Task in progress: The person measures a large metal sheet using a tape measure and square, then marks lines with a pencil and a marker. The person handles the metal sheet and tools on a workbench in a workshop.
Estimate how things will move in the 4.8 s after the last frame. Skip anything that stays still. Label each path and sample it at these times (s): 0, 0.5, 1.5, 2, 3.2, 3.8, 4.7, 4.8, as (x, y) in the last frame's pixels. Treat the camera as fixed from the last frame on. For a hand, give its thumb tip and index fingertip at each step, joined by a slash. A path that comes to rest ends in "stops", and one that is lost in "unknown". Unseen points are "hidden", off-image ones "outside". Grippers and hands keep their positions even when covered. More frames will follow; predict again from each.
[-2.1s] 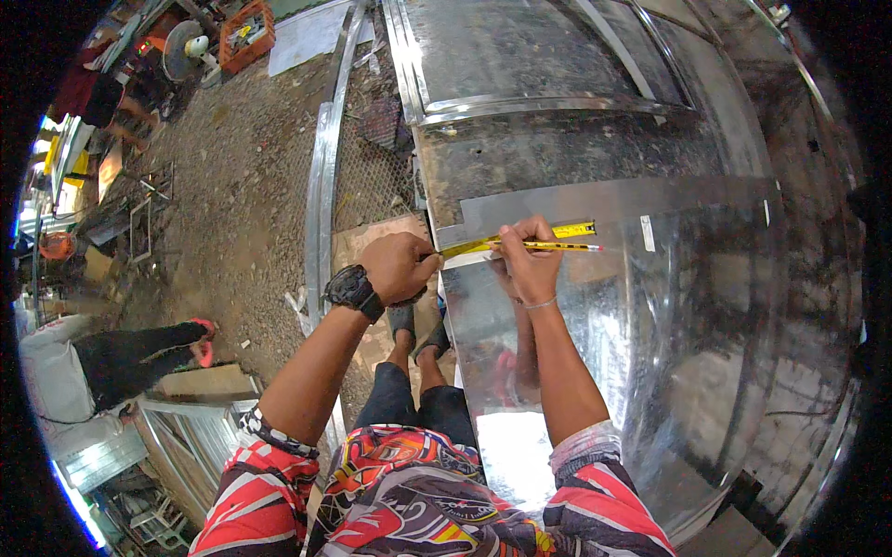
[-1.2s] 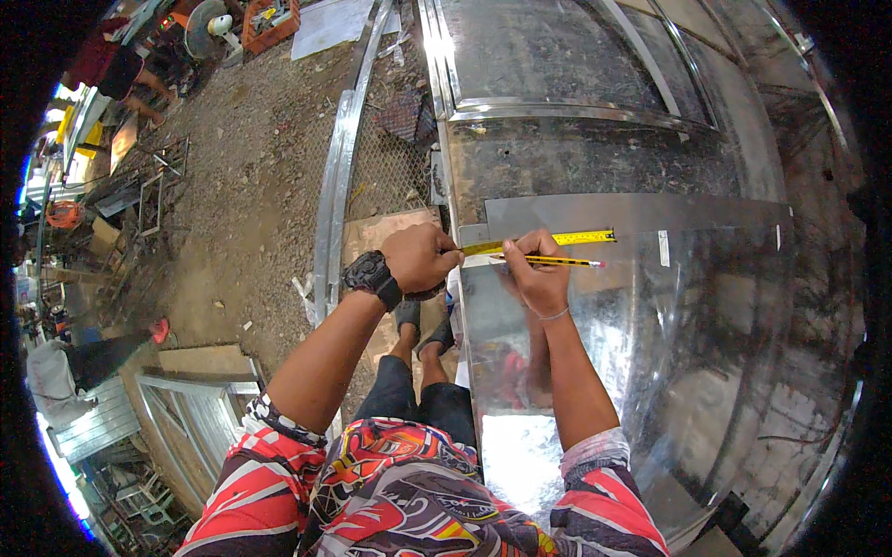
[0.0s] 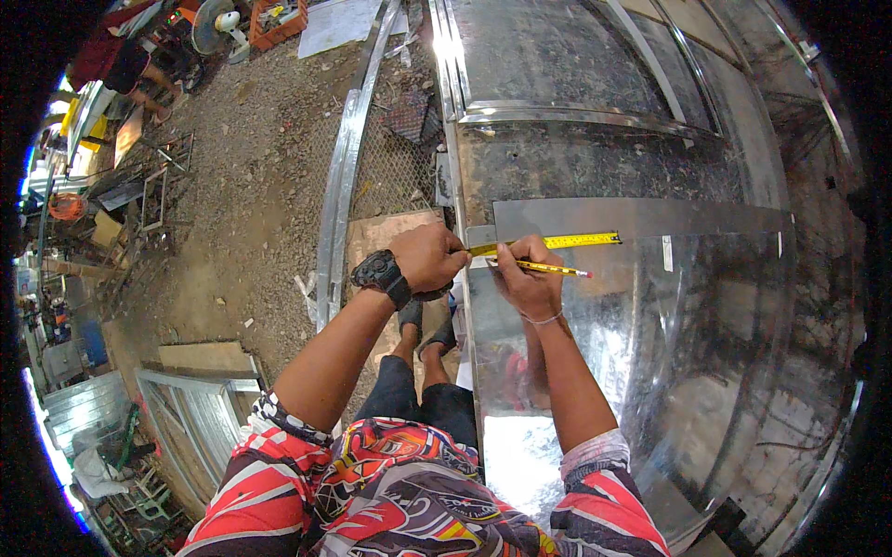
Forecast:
yellow pencil: (539, 267) (538, 266) (540, 257) (536, 259) (532, 257) (555, 252) (552, 254) (560, 253)

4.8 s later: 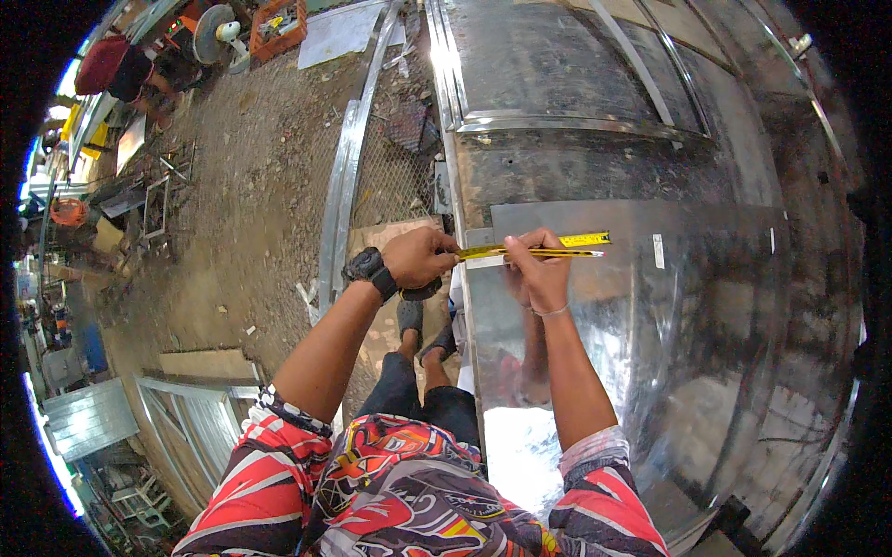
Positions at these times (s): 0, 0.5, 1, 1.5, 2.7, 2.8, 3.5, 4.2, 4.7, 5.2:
yellow and black tape measure: (478, 252) (417, 354) (497, 473) (526, 556) outside outside outside outside outside hidden
yellow pencil: (553, 253) (618, 431) (488, 522) outside outside outside (531, 552) (553, 518) (488, 462) (468, 442)
steel try square with black handle: hidden hidden outside outside outside outside (563, 415) (566, 364) (467, 337) (451, 316)
large shiny metal sheet: (627, 370) (627, 370) (627, 370) (627, 370) (627, 370) (627, 370) (644, 360) (642, 396) (592, 428) (583, 431)
left hand: (454, 262)/(453, 259) (438, 360)/(424, 319) (503, 453)/(550, 408) (513, 534)/(548, 527) outside/(547, 556) (537, 553)/(548, 547) (495, 330)/(479, 318) (495, 358)/(469, 373) (363, 348)/(365, 347) (456, 279)/(452, 270)
right hand: (510, 243)/(518, 249) (627, 412)/(612, 395) (509, 518)/(512, 508) outside outside outside (535, 529)/(548, 542) (550, 484)/(570, 502) (476, 440)/(491, 451) (468, 426)/(481, 431)

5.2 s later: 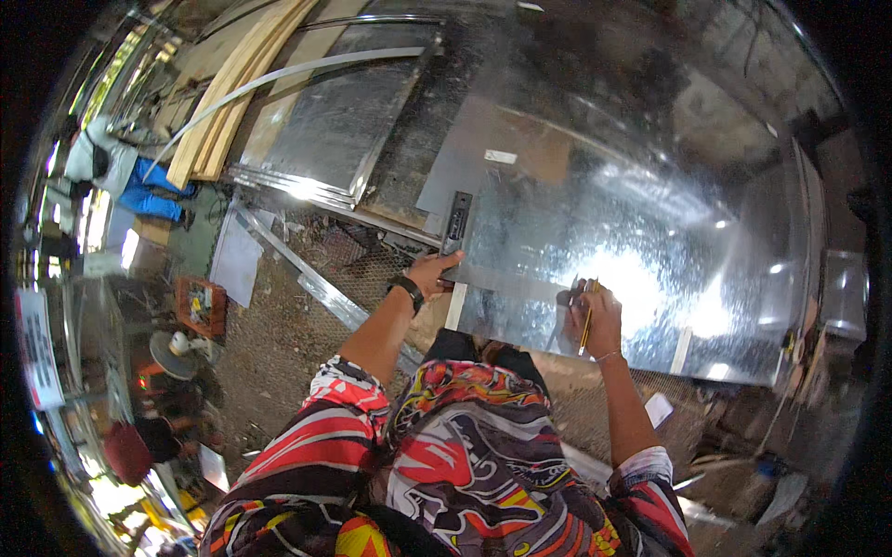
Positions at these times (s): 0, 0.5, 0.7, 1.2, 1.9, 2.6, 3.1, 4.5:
yellow pencil: (588, 317) (576, 392) (533, 395) (512, 363) (500, 303) (495, 301) (519, 322) (494, 341)
left hand: (460, 260)/(456, 261) (468, 256)/(465, 256) (473, 256)/(471, 258) (471, 259)/(469, 255) (474, 258)/(474, 255) (474, 258)/(475, 253) (474, 257)/(475, 255) (474, 261)/(471, 263)
right hand: (575, 310)/(585, 302) (581, 370)/(588, 369) (550, 370)/(551, 363) (501, 342)/(508, 336) (482, 294)/(483, 293) (478, 293)/(480, 292) (503, 309)/(505, 306) (480, 327)/(480, 326)

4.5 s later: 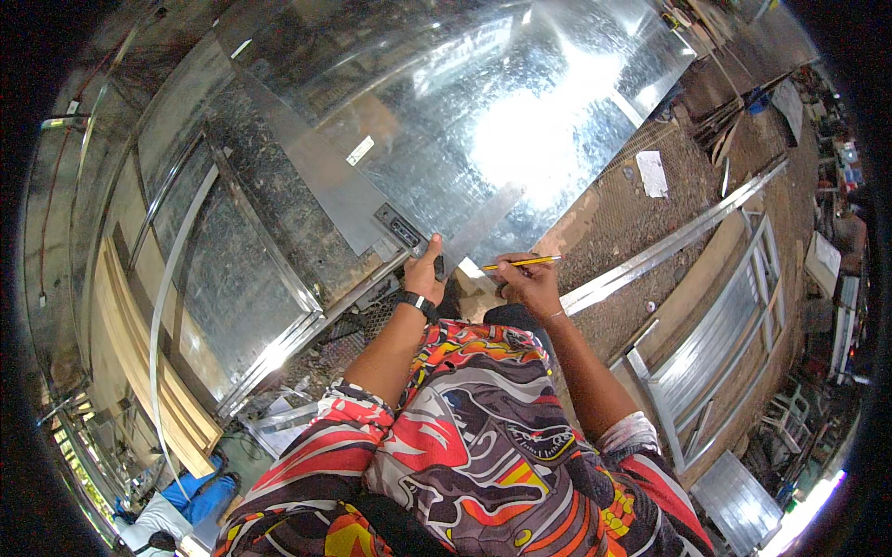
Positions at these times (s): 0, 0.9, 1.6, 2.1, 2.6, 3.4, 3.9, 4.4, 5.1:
yellow pencil: (521, 262) (493, 256) (499, 249) (551, 260) (564, 264) (549, 268) (551, 269) (547, 266) (517, 270)
steel try square with black handle: (464, 238) (463, 237) (463, 237) (465, 240) (479, 252) stops
left hand: (437, 237)/(435, 242) (434, 236)/(435, 238) (435, 236)/(437, 239) (437, 238)/(439, 244) (452, 250)/(450, 251) (455, 254)/(459, 258) stops
right hand: (502, 267)/(500, 266) (476, 264)/(474, 261) (483, 252)/(483, 250) (535, 259)/(533, 255) (546, 261)/(544, 258) (530, 268)/(529, 264) (533, 269)/(531, 265) (530, 267)/(528, 264) (497, 277)/(496, 273)

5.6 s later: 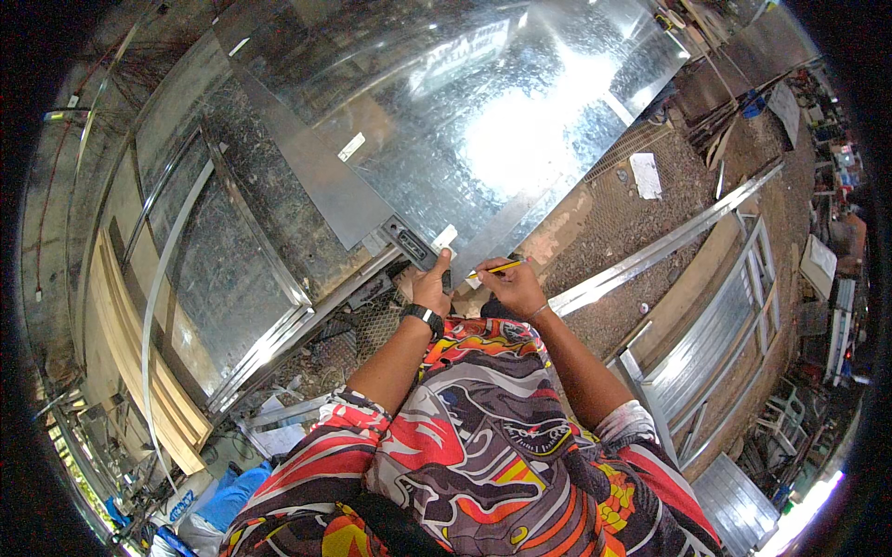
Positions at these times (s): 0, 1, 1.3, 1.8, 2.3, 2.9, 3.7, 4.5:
yellow pencil: (498, 269) (502, 264) (524, 258) (534, 261) (528, 267) (511, 274) (511, 271) (491, 272)
right hand: (482, 277)/(482, 274) (488, 270)/(488, 267) (503, 262)/(501, 260) (517, 264)/(516, 262) (510, 270)/(506, 267) (491, 281)/(490, 277) (491, 277)/(491, 275) (480, 278)/(480, 275)

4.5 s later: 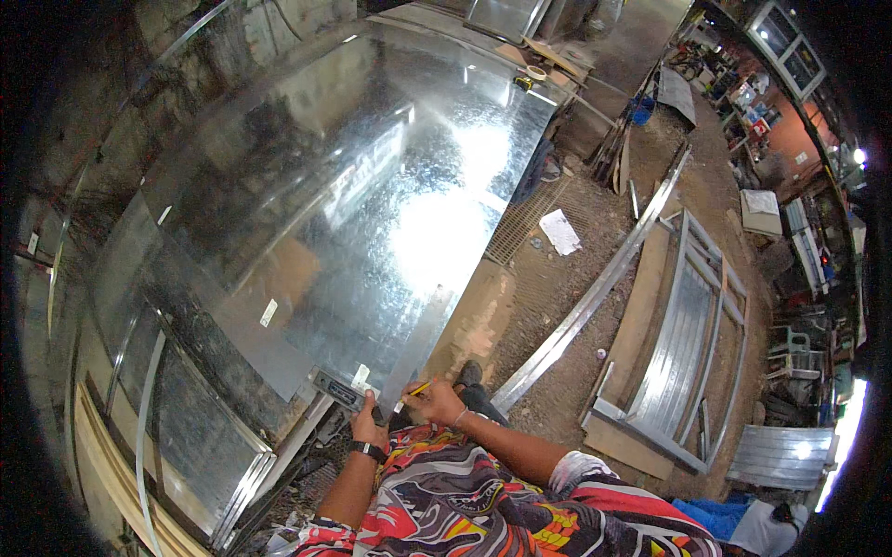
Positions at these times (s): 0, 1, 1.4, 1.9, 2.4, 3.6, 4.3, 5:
yellow pencil: (415, 390) (573, 284) (533, 262) (579, 175) (524, 124) (537, 91) (559, 116) (532, 97)
steel try square with black handle: (400, 373) (402, 353) (497, 261) (539, 144) (503, 104) (491, 88) (513, 82) (510, 72)
left hand: (366, 391)/(373, 394) (343, 356)/(340, 366) (443, 246)/(446, 260) (497, 215)/(485, 204) (515, 205)/(488, 188) (476, 110)/(447, 106) (487, 84)/(474, 81) (540, 95)/(543, 105)
right hand: (407, 398)/(407, 394) (557, 279)/(555, 271) (530, 283)/(524, 252) (568, 182)/(575, 167) (518, 130)/(521, 117) (535, 96)/(531, 85) (554, 120)/(554, 112) (546, 110)/(533, 98)

